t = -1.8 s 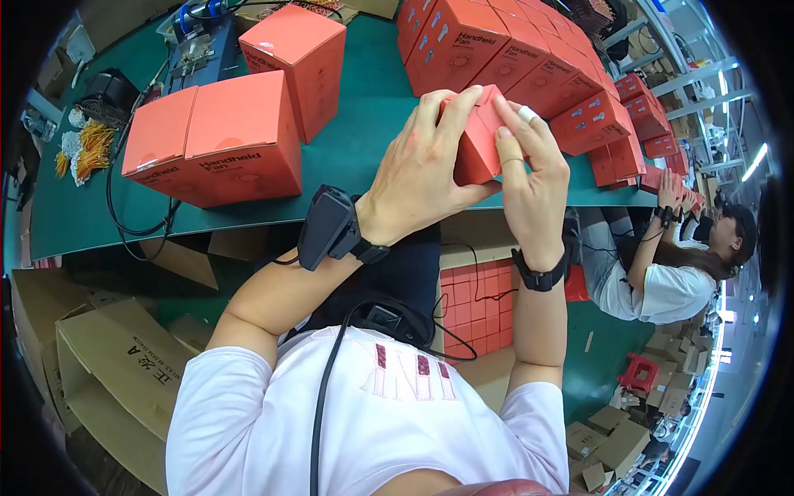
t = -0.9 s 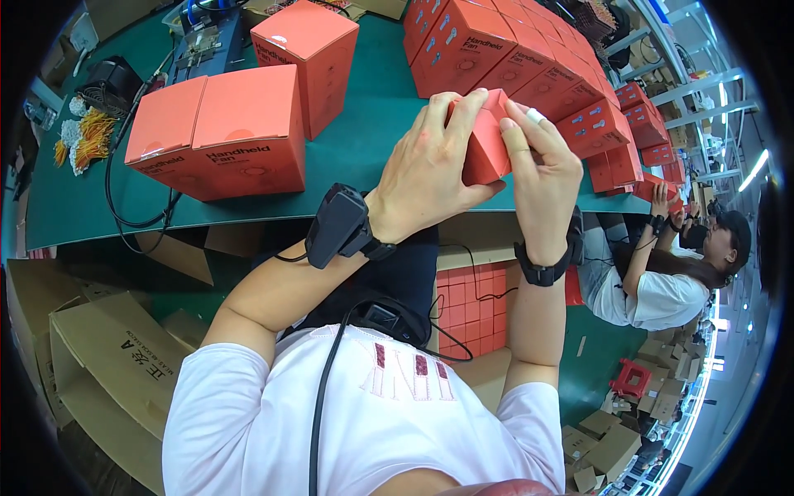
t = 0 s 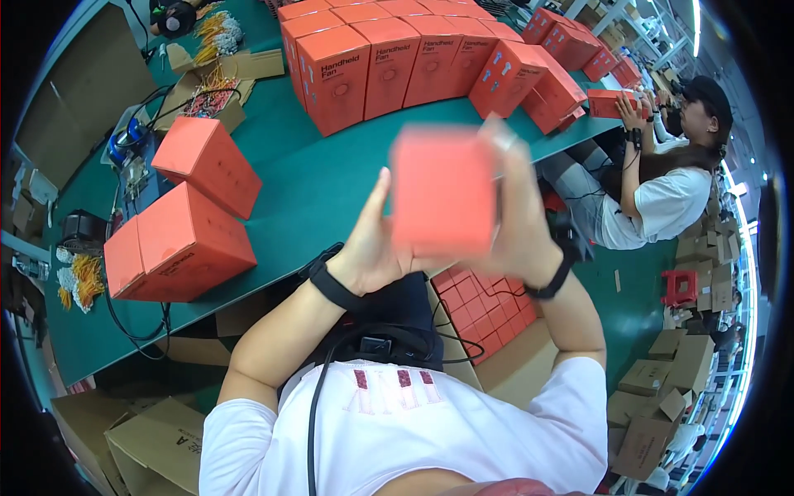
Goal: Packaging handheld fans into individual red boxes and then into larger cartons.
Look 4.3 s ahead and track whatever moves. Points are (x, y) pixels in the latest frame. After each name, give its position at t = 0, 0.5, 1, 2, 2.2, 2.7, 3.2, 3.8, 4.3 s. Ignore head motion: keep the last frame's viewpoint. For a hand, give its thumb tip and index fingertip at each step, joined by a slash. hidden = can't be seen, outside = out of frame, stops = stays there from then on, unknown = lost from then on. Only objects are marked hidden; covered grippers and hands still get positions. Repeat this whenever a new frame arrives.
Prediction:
red handheld fan box: (443, 192) (488, 81) (477, 87) stops
red handheld fan box: (208, 165) (208, 165) (205, 158) (383, 174) (376, 176) (373, 163) (373, 158) (354, 165) (384, 166)
clear plastic tray: hidden hidden hidden hidden hidden hidden hidden (366, 165) (393, 171)
left hand: (388, 176)/(443, 197) (416, 491)/outside (373, 351)/(393, 321) (397, 211)/(341, 161) (407, 208)/(344, 162) (409, 192)/(343, 146) (382, 189)/(375, 146) (390, 191)/(347, 170) (403, 200)/(370, 176)
right hand: (437, 233)/(483, 135) (469, 107)/(526, 95) (239, 163)/(168, 115) (452, 181)/(457, 142) (413, 174)/(422, 152) (402, 140)/(431, 155) (425, 160)/(398, 151) (416, 145)/(415, 122) (424, 164)/(424, 143)

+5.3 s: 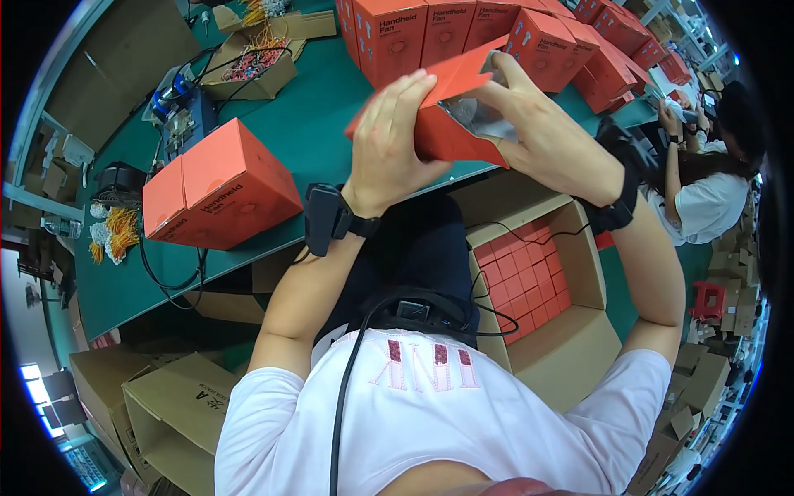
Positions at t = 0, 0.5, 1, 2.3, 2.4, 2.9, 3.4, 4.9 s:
red handheld fan box: (437, 114) (385, 113) (381, 113) (371, 115) (328, 131) stops
handheld fan in white bag: hidden (470, 111) (468, 112) (540, 89) (550, 95) (458, 122) (471, 133) (433, 141)
clear plastic tray: (471, 114) (495, 118) stops
left hand: (454, 154)/(430, 73) (407, 145)/(400, 95) (447, 139)/(434, 77) (466, 147)/(433, 47) (504, 115)/(445, 46) (416, 109)/(414, 83) (381, 111)/(406, 95) (360, 100)/(414, 83)
right hand: (489, 138)/(459, 95) (512, 135)/(514, 128) (481, 114)/(484, 111) (618, 97)/(613, 94) (640, 122)/(630, 114) (546, 158)/(550, 157) (613, 152)/(606, 149) (492, 202)/(513, 157)

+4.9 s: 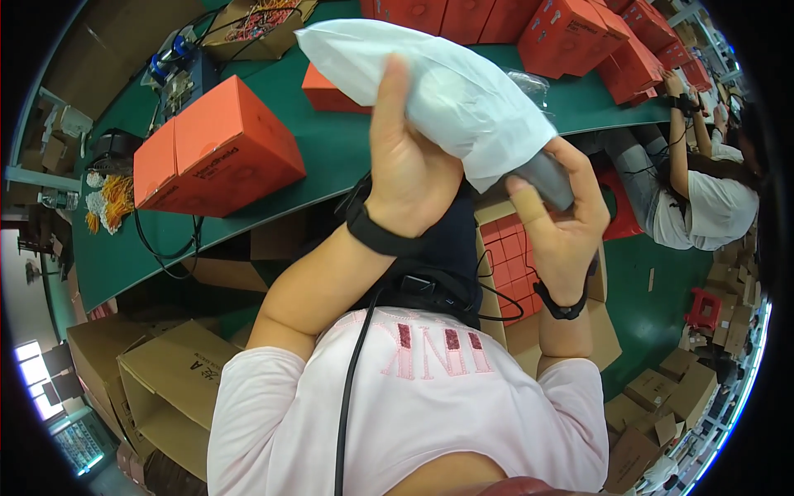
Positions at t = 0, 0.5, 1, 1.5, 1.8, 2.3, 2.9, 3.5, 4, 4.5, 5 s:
red handheld fan box: (333, 91) (333, 91) (333, 91) (333, 91) (333, 91) (333, 91) (333, 91) (382, 76) stops
handheld fan in white bag: (453, 109) (453, 115) (458, 112) (498, 114) (483, 95) (465, 107) (434, 118) (545, 87) (494, 90) (493, 89) (486, 84)
clear plastic tray: (530, 91) (530, 91) (530, 91) (530, 91) (530, 91) (530, 91) (530, 91) (530, 91) (530, 91) (501, 112) (495, 99)
left hand: (373, 58)/(434, 46) (413, 50)/(451, 51) (395, 28)/(443, 27) (473, 44)/(476, 49) (491, 98)/(518, 99) (457, 75)/(467, 69) (473, 149)/(474, 138) (474, 103)/(464, 39) (456, 85)/(476, 74) (453, 72)/(470, 58) (450, 74)/(466, 46)
right hand: (512, 182)/(539, 136) (488, 174)/(474, 149) (497, 204)/(517, 128) (536, 175)/(543, 117) (577, 156)/(528, 132) (614, 187)/(638, 175) (460, 226)/(492, 159) (580, 123)/(579, 88) (514, 105)/(513, 70) (519, 80)/(516, 102) (505, 79)/(489, 75)

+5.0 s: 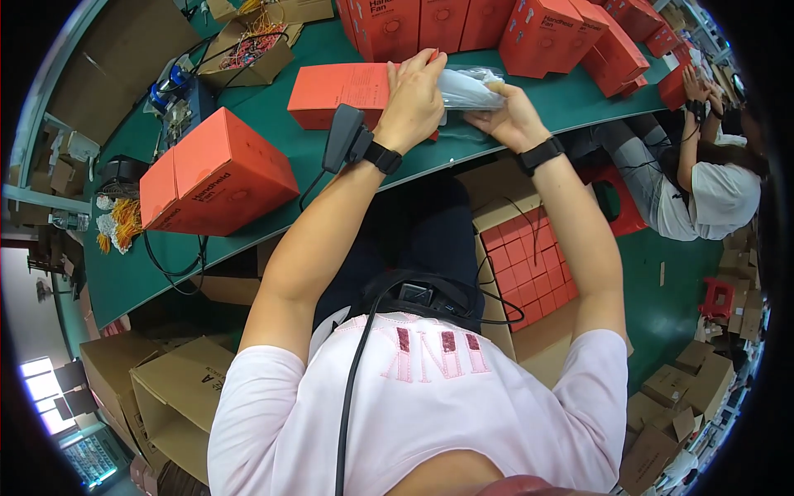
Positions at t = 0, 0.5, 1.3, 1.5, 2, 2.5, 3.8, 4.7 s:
red handheld fan box: (357, 97) (366, 88) (409, 94) (410, 94) (409, 94) (409, 95) (409, 85) (453, 164)
handheld fan in white bag: (469, 91) (442, 59) (408, 71) (406, 75) hidden hidden hidden hidden
clear plastic tray: (469, 105) (441, 66) (294, 76) (273, 83) (298, 72) (280, 59) hidden hidden
left hand: (429, 85)/(443, 56) (416, 45)/(430, 2) (381, 75)/(338, 8) (398, 89)/(351, 13) (429, 126)/(405, 30) (415, 83)/(403, 27) (426, 110)/(380, 41) (404, 91)/(466, 109)
right hand: (486, 84)/(471, 82) (470, 68)/(456, 68) (463, 70)/(447, 45) (461, 68)/(470, 52) (434, 15)/(466, 13) (449, 89)/(449, 37) (418, 69)/(413, 41) (479, 210)/(455, 168)

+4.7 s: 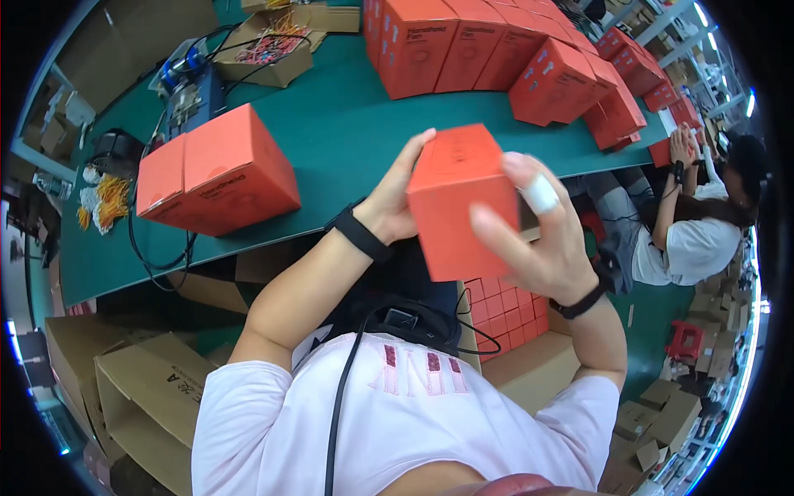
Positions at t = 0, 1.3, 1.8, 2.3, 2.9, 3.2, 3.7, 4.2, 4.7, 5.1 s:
red handheld fan box: (462, 201) (524, 72) stops
red handheld fan box: (241, 169) (382, 117) (415, 148) (401, 138) (414, 123) (424, 115) (425, 126) (419, 140) (442, 113) (417, 142)
clear plastic tray: hidden hidden hidden hidden hidden hidden hidden (421, 132) (458, 116) hidden
left hand: (426, 124)/(477, 149) (373, 196)/(325, 135) (431, 183)/(373, 122) (420, 164)/(365, 125) (439, 152)/(381, 102) (452, 148)/(393, 89) (441, 147)/(441, 107) (422, 147)/(409, 93) (450, 139)/(440, 98) (438, 203)/(482, 145)
right hand: (481, 247)/(477, 210) (460, 121)/(443, 106) (469, 148)/(478, 108) (404, 129)/(446, 128) (424, 115)/(452, 117) (458, 84)/(454, 101) (483, 128)/(466, 116) (458, 120)/(456, 108) (475, 99)/(480, 87) (450, 176)/(446, 156)

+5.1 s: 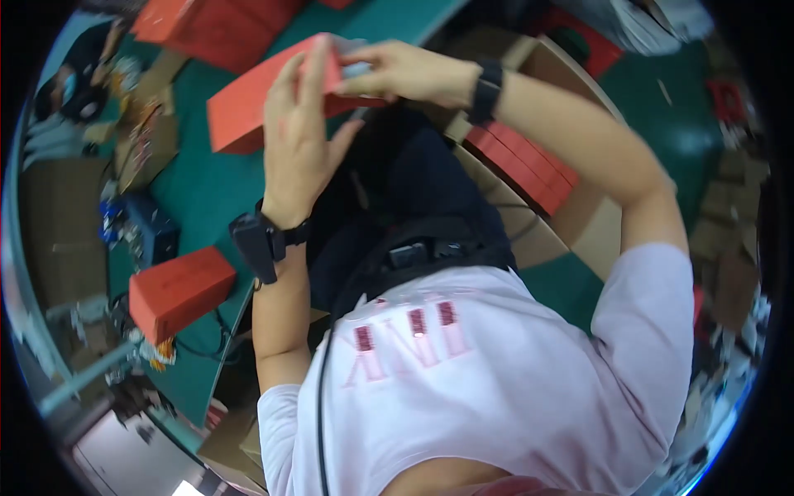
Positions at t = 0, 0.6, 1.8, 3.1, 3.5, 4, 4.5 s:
red handheld fan box: (279, 97) (276, 104) (249, 137) (250, 135) (228, 175) (172, 229) (172, 229)
handheld fan in white bag: hidden hidden (318, 65) (302, 18) outside (240, 93) (252, 99)
left hand: (355, 122)/(325, 43) (317, 122)/(269, 62) (292, 144)/(231, 109) (343, 56)/(298, 23) (317, 98)/(244, 48) (179, 148)/(184, 115) (187, 177)/(175, 142)
right hand: (338, 92)/(332, 74) (326, 76)/(322, 56) (353, 37)/(373, 39) outside outside unknown

